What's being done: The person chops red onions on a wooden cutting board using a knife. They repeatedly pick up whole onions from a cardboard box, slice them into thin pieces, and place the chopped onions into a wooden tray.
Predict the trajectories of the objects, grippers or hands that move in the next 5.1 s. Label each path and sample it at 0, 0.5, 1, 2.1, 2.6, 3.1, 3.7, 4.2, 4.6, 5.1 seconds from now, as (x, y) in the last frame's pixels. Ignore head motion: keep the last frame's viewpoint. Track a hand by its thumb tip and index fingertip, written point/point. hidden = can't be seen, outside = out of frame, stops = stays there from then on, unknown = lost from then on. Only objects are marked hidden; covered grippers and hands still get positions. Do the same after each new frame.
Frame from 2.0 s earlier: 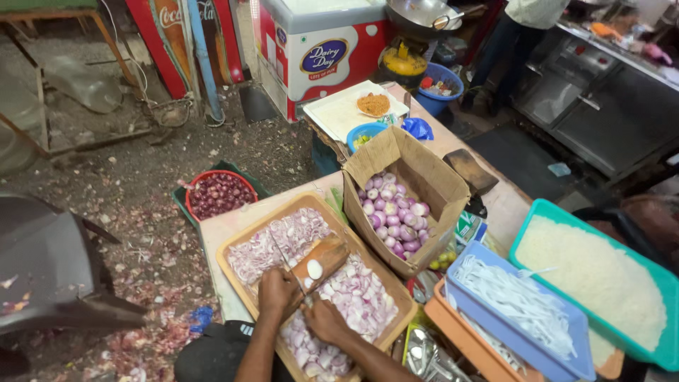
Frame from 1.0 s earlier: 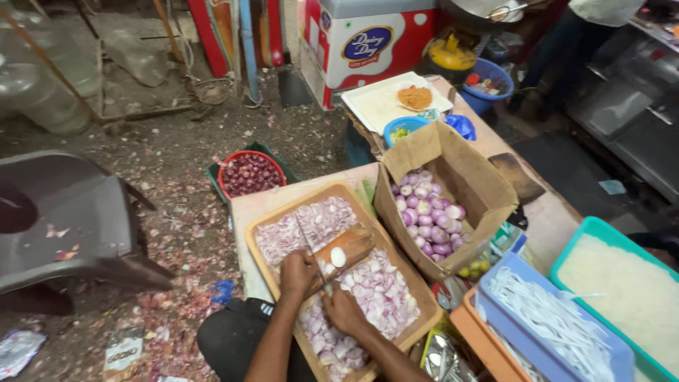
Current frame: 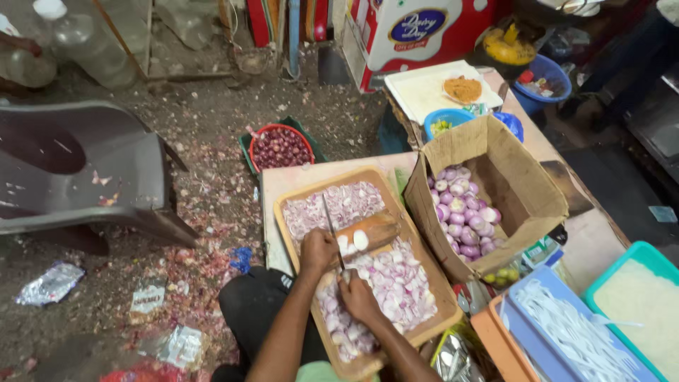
long kitchen knife: (334, 239) (334, 238) (332, 241) (335, 238) (341, 243) (336, 234) (335, 234) (334, 243) (368, 236) (384, 235)
left hand: (332, 240)/(331, 242) (334, 247)/(330, 246) (329, 247)/(325, 249) (335, 243)/(330, 236) (337, 244)/(332, 240) (337, 242)/(332, 240) (332, 242)/(331, 241) (336, 250)/(327, 246) (340, 251)/(337, 246) (355, 250)/(346, 224)
right hand: (340, 278)/(348, 275) (339, 272)/(348, 272) (341, 280)/(348, 279) (342, 273)/(353, 273) (349, 281)/(355, 280) (344, 271)/(353, 271) (339, 269)/(348, 271) (343, 284)/(351, 287) (371, 281)/(370, 279) (380, 277)/(377, 277)

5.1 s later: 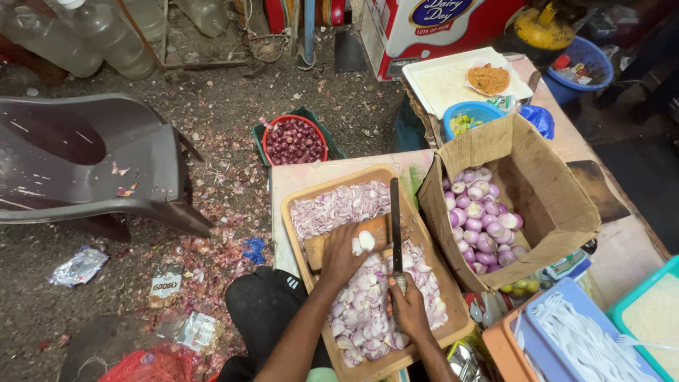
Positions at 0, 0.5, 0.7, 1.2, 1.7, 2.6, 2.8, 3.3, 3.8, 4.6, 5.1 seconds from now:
long kitchen knife: (397, 236) (392, 239) (379, 239) (348, 249) (348, 237) (346, 239) (349, 244) (351, 236) (345, 237) (346, 235) (340, 229)
peeled onion half: (366, 240) (345, 242) (335, 247) (341, 251) (345, 244) (350, 245) (351, 244) (351, 245) (346, 238) stops
left hand: (365, 251)/(356, 224) (349, 253)/(346, 232) (336, 252)/(335, 239) (345, 252)/(345, 242) (346, 242)/(347, 238) (347, 248)/(345, 244) (346, 244)/(343, 240) (347, 245)/(343, 241) (344, 240)/(339, 240) stops
right hand: (390, 280)/(388, 280) (387, 285)/(385, 281) (377, 284)/(376, 282) (356, 286)/(367, 282) (354, 280)/(364, 278) (353, 276)/(363, 275) (352, 272)/(361, 268) (351, 269)/(359, 264) (348, 272)/(361, 262) (351, 274)/(362, 269) (347, 271)/(359, 259)

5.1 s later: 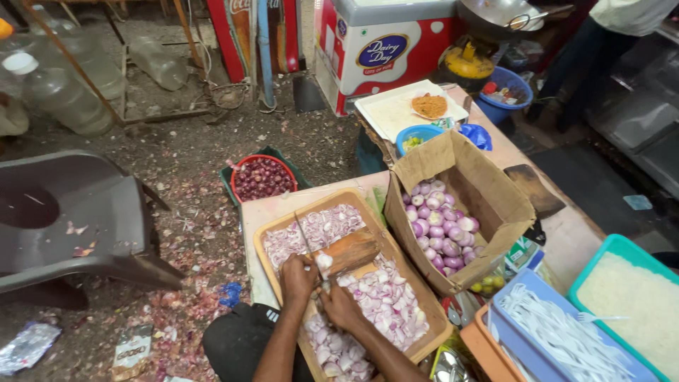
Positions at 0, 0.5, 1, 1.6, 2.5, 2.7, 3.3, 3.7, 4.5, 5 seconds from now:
right hand: (322, 293)/(333, 281) (322, 293)/(331, 283) (320, 293)/(329, 287) (315, 287)/(325, 282) (321, 294)/(330, 294) (315, 289)/(326, 281) (317, 295)/(325, 299) (319, 295)/(325, 297) (317, 291)/(329, 291) (320, 300)/(329, 301)

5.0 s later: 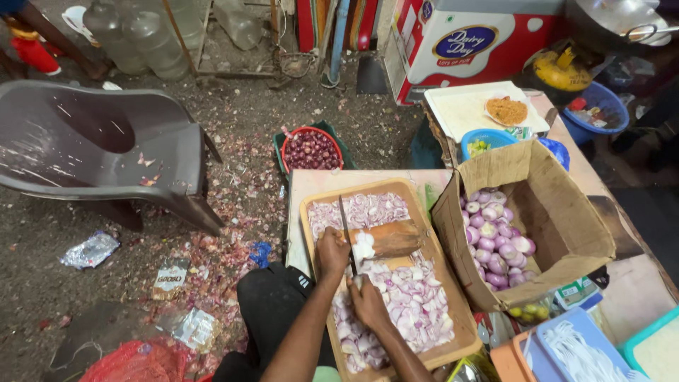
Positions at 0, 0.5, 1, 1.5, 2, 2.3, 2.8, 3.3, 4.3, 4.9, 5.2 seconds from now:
long kitchen knife: (349, 240) (380, 243) (377, 243) (368, 256) (363, 249) (376, 243) (386, 246) (381, 245) (360, 243) (347, 245) (344, 245)
cardboard box of peeled onions: (521, 224) (521, 224) (521, 224) (521, 224) (521, 224) (521, 224) (521, 224) (504, 240) (520, 221) stops
peeled red onion: hidden hidden hidden hidden hidden hidden hidden (500, 243) (331, 243) (341, 254) (342, 255)
left hand: (344, 240)/(339, 232) (362, 242)/(359, 221) (317, 245)/(293, 227) (321, 267)/(304, 238) (319, 300)/(296, 272) (355, 287)/(337, 254) (492, 249)/(505, 239) (502, 264)/(502, 257) (334, 247)/(325, 234) (338, 258)/(333, 247) (337, 259)/(334, 247)
right hand: (350, 277)/(357, 280) (377, 286)/(377, 290) (376, 287)/(392, 284) (369, 301)/(389, 297) (366, 294)/(386, 290) (377, 282)/(393, 277) (395, 296)/(405, 282) (398, 297)/(407, 287) (364, 283)/(367, 281) (359, 284)/(368, 283) (353, 282)/(362, 282)

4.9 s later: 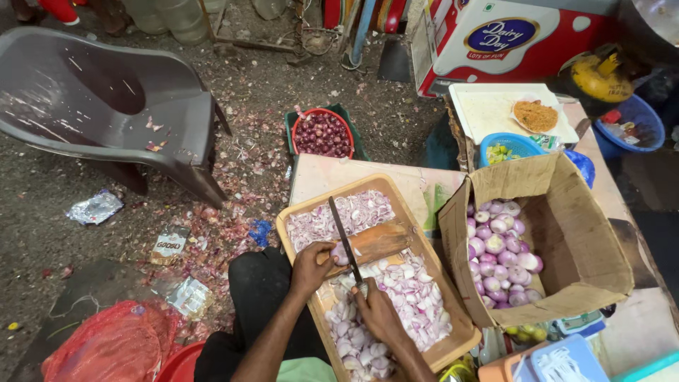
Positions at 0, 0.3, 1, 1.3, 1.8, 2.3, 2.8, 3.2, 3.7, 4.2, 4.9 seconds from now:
long kitchen knife: (347, 245) (343, 244) (344, 245) (341, 253) (342, 258) (341, 253) (339, 246) (333, 239) (333, 237) (335, 243) (337, 251)
left hand: (336, 258)/(332, 246) (335, 259)/(333, 246) (335, 266)/(340, 255) (336, 263)/(339, 254) (337, 266)/(338, 260) stops
right hand: (355, 288)/(364, 287) (349, 285)/(358, 284) (348, 286)/(357, 283) (349, 294)/(357, 285) (344, 299)/(352, 295) (341, 298)/(350, 295) (338, 294)/(347, 291) (335, 291)/(348, 288) stops

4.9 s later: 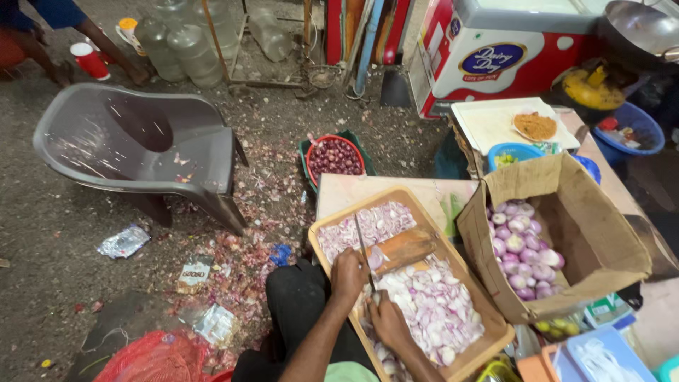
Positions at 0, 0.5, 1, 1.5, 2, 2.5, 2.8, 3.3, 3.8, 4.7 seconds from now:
long kitchen knife: (365, 256) (363, 248) (363, 249) (362, 251) (363, 254) (362, 257) (358, 256) (354, 247) (355, 247) (396, 247)
peeled red onion: (366, 261) (365, 257) (365, 257) (364, 259) (366, 263) (365, 264) (363, 264) (362, 260) (362, 262) (372, 273)
left hand: (363, 264)/(363, 263) (361, 257)/(359, 259) (362, 259)/(359, 260) (361, 258)/(359, 260) (361, 264)/(358, 264) (362, 267)/(357, 268) (360, 268)/(358, 268) (359, 262)/(354, 260) (357, 263)/(352, 260) (373, 278)/(368, 255)
right hand: (367, 290)/(374, 289) (365, 284)/(375, 284) (365, 285)/(375, 284) (364, 283)/(375, 280) (365, 289)/(375, 288) (364, 293)/(373, 290) (359, 288)/(370, 293) (360, 287)/(368, 282) (363, 289)/(373, 285) (390, 293)/(389, 295)

